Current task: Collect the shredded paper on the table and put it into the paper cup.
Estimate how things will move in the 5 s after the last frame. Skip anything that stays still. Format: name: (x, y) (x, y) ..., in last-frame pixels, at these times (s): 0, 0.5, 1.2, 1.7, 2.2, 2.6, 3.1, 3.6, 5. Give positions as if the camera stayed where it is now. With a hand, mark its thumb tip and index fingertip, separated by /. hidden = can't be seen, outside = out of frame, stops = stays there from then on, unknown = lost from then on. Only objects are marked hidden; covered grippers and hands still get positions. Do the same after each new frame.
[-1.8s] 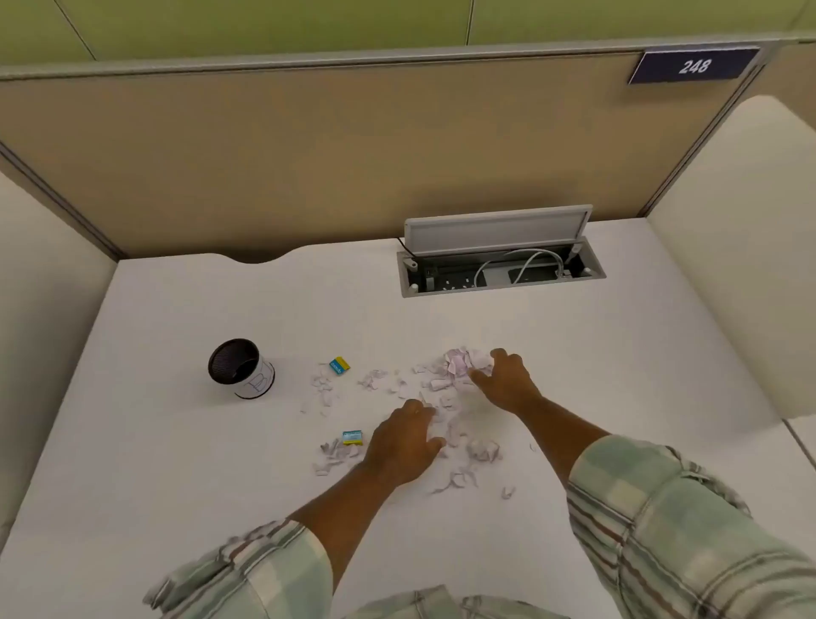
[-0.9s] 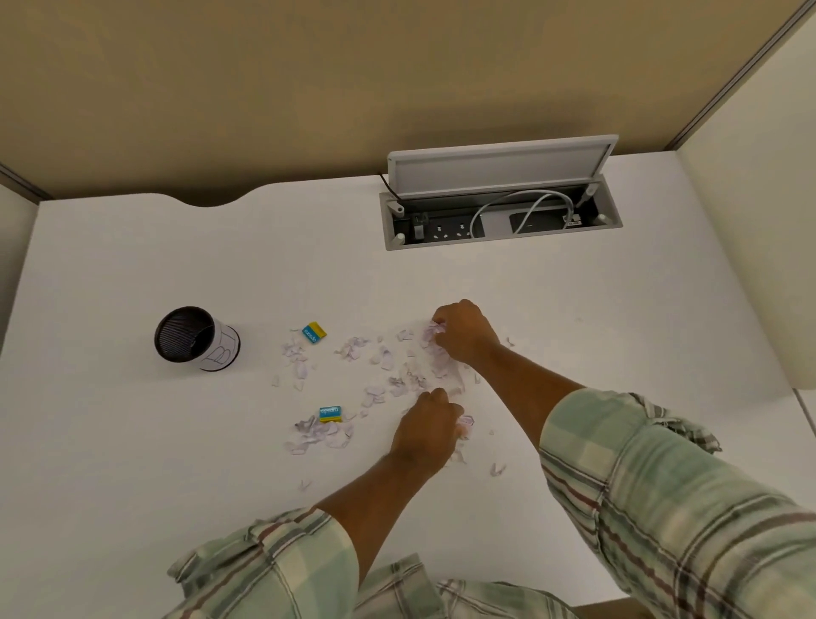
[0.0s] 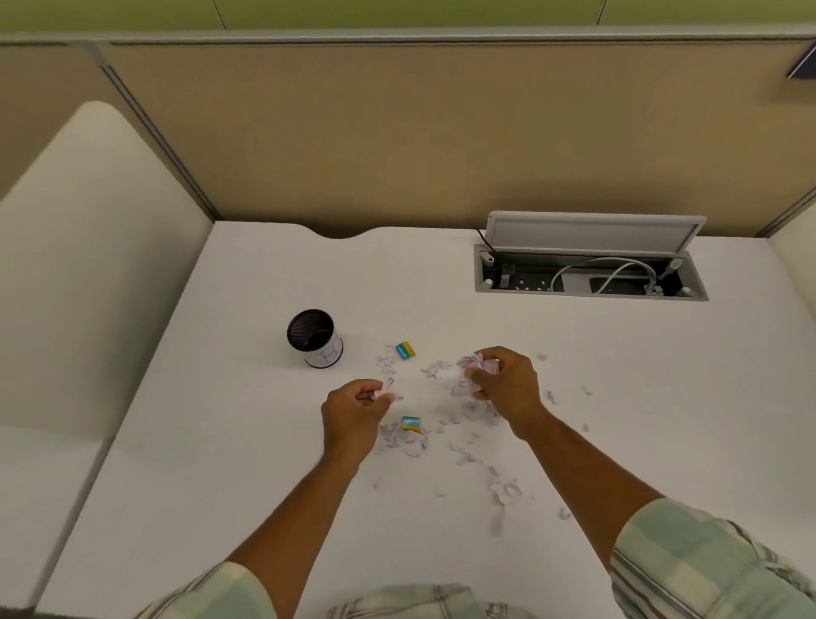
shredded white paper scraps: (474, 375) (318, 312) (289, 329) (404, 425) (404, 425) (459, 420) (421, 431) (419, 433) (264, 323)
left hand: (393, 395)/(383, 387) (303, 333)/(294, 330) (281, 339)/(284, 332) (295, 361)/(298, 354) (367, 422)/(353, 407) (416, 441)/(377, 418) (425, 443)/(399, 424) (407, 436)/(401, 435) (278, 332)/(279, 339)
right hand: (471, 372)/(472, 361) (323, 312)/(338, 291) (310, 331)/(314, 321) (371, 343)/(373, 332) (504, 389)/(512, 373) (514, 407)/(547, 398) (430, 431)/(444, 396) (438, 428)/(436, 421) (299, 322)/(302, 329)

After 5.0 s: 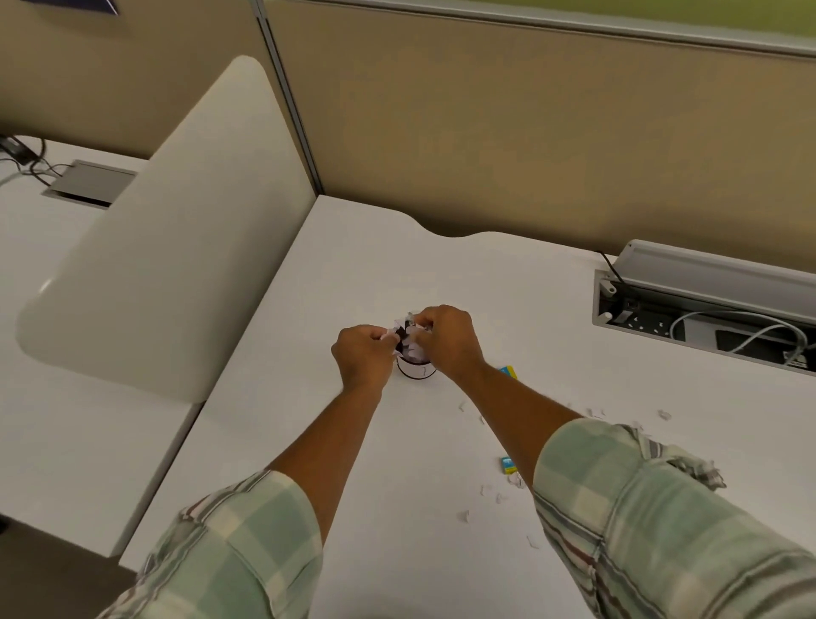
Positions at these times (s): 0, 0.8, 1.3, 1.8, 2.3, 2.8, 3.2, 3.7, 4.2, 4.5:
shredded white paper scraps: (408, 338) (438, 347) (560, 490) (560, 490) (551, 426) (542, 474) (539, 486) (521, 509) (527, 502) (541, 512)
left hand: (392, 336)/(394, 344) (416, 339)/(416, 343) (429, 340)/(426, 335) (433, 334)/(440, 328) (499, 412)/(487, 371) (486, 429)/(489, 395) (481, 499)/(484, 458) (496, 535)/(466, 480) (523, 520)/(507, 480) (526, 522)/(514, 471)
right hand: (417, 331)/(419, 339) (518, 377)/(513, 376) (561, 423)/(554, 422) (578, 446)/(571, 442) (543, 423)/(554, 391) (535, 444)/(529, 413) (571, 518)/(558, 481) (556, 514)/(570, 474) (532, 499)/(531, 479) (563, 519)/(560, 514)

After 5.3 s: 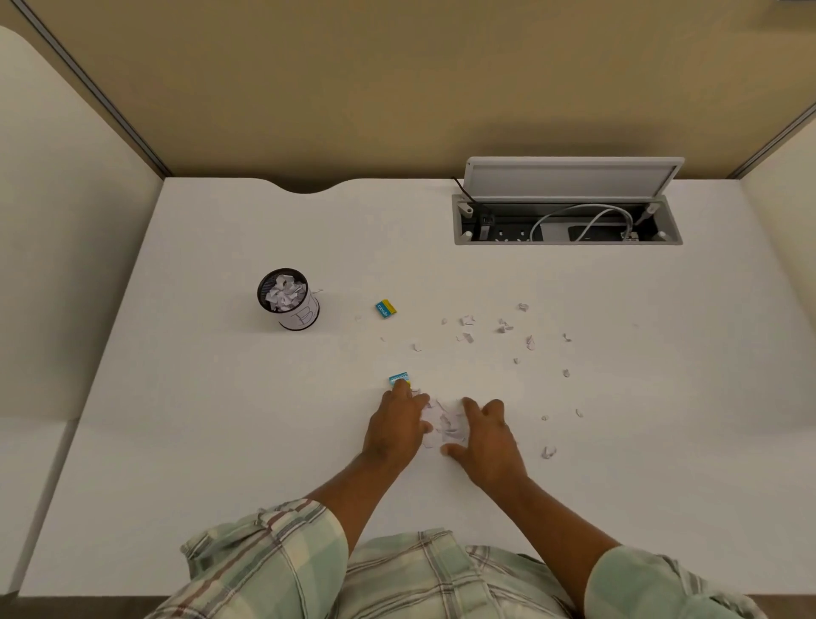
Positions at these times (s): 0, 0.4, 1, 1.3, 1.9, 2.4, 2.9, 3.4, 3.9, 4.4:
shredded white paper scraps: (442, 422) (427, 410) (443, 413) (418, 377) (287, 286) (287, 291) (288, 292) (291, 292) (445, 417) (445, 417)
left hand: (427, 421)/(420, 394) (418, 407)/(407, 398) (389, 421)/(393, 418) (350, 386)/(350, 384) (268, 284)/(269, 285) (250, 287)/(265, 286) (243, 292)/(258, 284) (251, 288)/(251, 279) (228, 302)/(233, 290) (287, 353)/(268, 332)
right hand: (441, 446)/(462, 404) (437, 423)/(436, 410) (448, 425)/(448, 426) (407, 392)/(416, 394) (298, 280)/(292, 284) (285, 290)/(279, 282) (289, 276)/(267, 260) (298, 265)/(289, 265) (347, 260)/(331, 255) (339, 302)/(313, 287)

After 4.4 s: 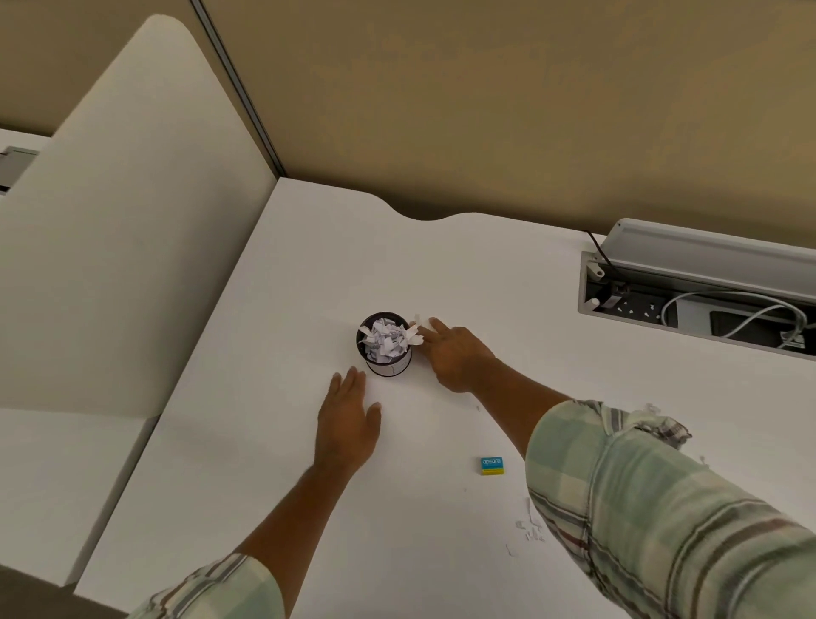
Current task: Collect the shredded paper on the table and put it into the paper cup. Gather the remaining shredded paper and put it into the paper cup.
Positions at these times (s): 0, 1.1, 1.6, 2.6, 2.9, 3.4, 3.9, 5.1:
shredded white paper scraps: (530, 526) (530, 526) (530, 526) (530, 526) (538, 529) (531, 528) (558, 535) (543, 534)
left hand: (374, 403)/(357, 372) (472, 465)/(459, 424) (506, 415)/(498, 373) (518, 576)/(503, 513) (527, 573)/(529, 524) (483, 539)/(473, 489) (473, 537)/(458, 481) (474, 539)/(462, 481)
right hand: (440, 358)/(413, 333) (609, 524)/(576, 471) (621, 417)/(644, 392) (552, 571)/(553, 513) (560, 512)/(561, 464) (551, 502)/(548, 452) (618, 512)/(628, 473) (554, 551)/(569, 498)

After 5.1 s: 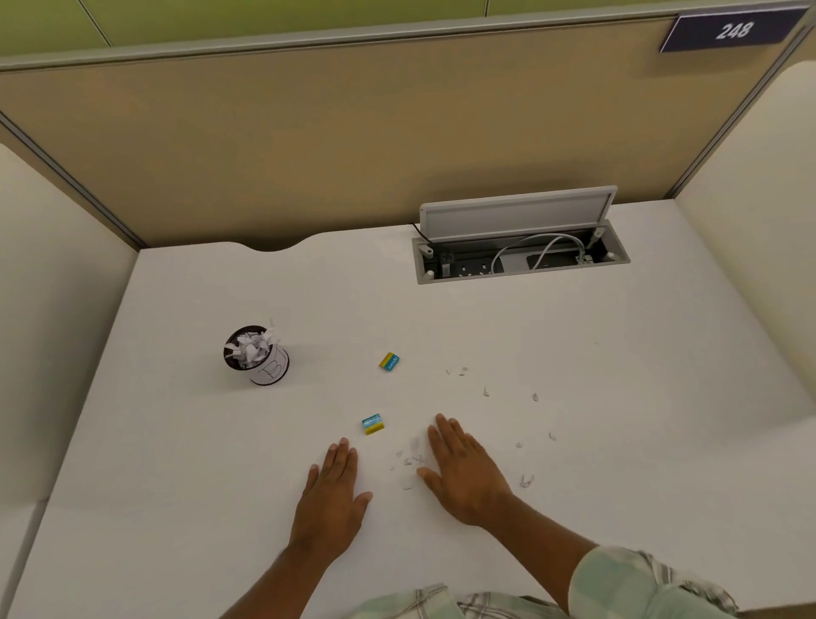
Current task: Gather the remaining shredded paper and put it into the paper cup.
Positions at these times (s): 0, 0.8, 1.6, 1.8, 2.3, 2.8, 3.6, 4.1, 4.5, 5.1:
shredded white paper scraps: (420, 458) (414, 459) (436, 457) (424, 458) (412, 464) (434, 466) (434, 466) (419, 463) (423, 466) (424, 469)
left hand: (366, 485)/(347, 443) (369, 486)/(350, 445) (373, 485)/(352, 446) (373, 487)/(353, 446) (379, 488)/(361, 452) (386, 494)/(369, 458) (397, 492)/(378, 455) (419, 488)/(394, 441) (438, 493)/(411, 449) (414, 469)/(412, 467)
right hand: (423, 464)/(436, 424) (421, 437)/(435, 399) (480, 413)/(512, 385) (434, 421)/(458, 383) (425, 480)/(430, 435) (554, 448)/(542, 443) (543, 471)/(540, 461) (436, 454)/(444, 436) (429, 484)/(424, 446) (440, 465)/(435, 467)

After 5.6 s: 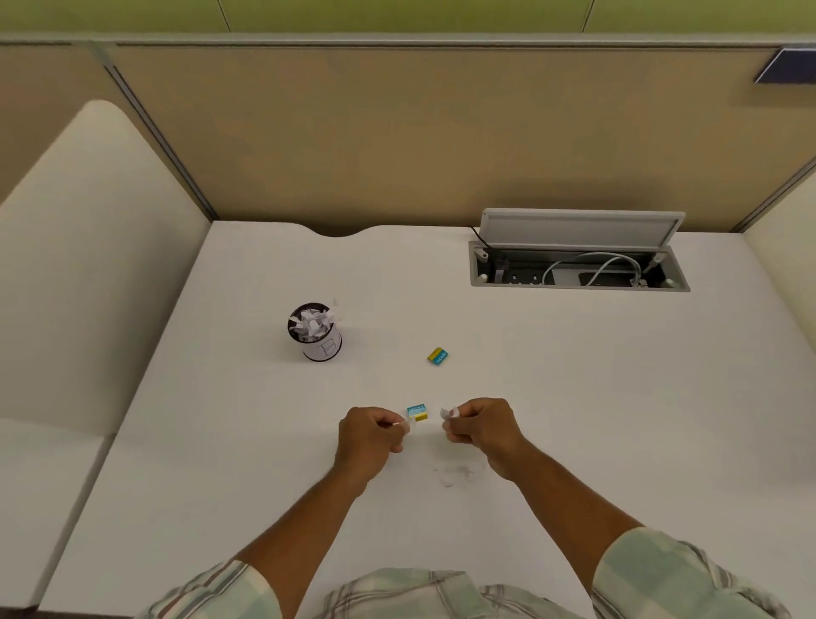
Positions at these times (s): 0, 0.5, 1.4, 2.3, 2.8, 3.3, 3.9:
shredded white paper scraps: (447, 413) (319, 322) (307, 318) (453, 464) stops
left hand: (406, 426)/(405, 428) (305, 333)/(309, 338) (278, 325)/(289, 322) (350, 376)/(350, 367) (370, 367)/(366, 341) (394, 441)/(384, 414) (435, 488)/(420, 448)
right hand: (444, 429)/(452, 428) (333, 330)/(333, 327) (335, 305)/(322, 301) (472, 364)/(469, 361) (528, 390)/(521, 399) (485, 441)/(478, 443) (472, 494)/(478, 458)

